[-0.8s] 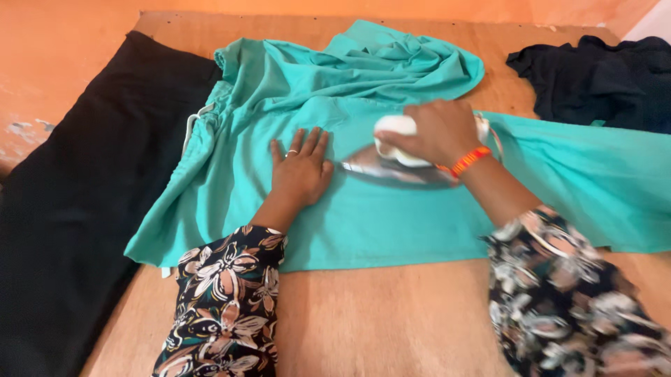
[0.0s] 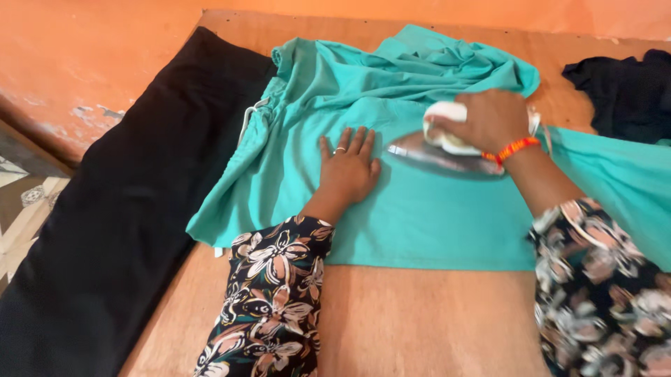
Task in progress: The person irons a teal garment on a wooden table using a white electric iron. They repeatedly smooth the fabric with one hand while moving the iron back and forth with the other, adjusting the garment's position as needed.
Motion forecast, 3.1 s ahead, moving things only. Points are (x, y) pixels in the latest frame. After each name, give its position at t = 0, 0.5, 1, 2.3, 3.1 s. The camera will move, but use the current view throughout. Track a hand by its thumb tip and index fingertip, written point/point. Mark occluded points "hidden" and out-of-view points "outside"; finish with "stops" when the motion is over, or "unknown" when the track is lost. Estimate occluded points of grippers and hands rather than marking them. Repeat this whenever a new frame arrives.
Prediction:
white electric iron: (459, 147) (498, 144) (466, 193) (572, 173) (545, 219)
teal drawstring trousers: (398, 183) (399, 171) (386, 175) (407, 168) (403, 179)
left hand: (375, 160)/(370, 129) (373, 159)/(367, 129) (357, 157)/(351, 130) (376, 164)/(369, 134) (344, 165)/(344, 136)
right hand: (431, 124)/(463, 118) (470, 120)/(501, 118) (438, 172)/(467, 161) (535, 132)/(578, 144) (512, 197)/(549, 190)

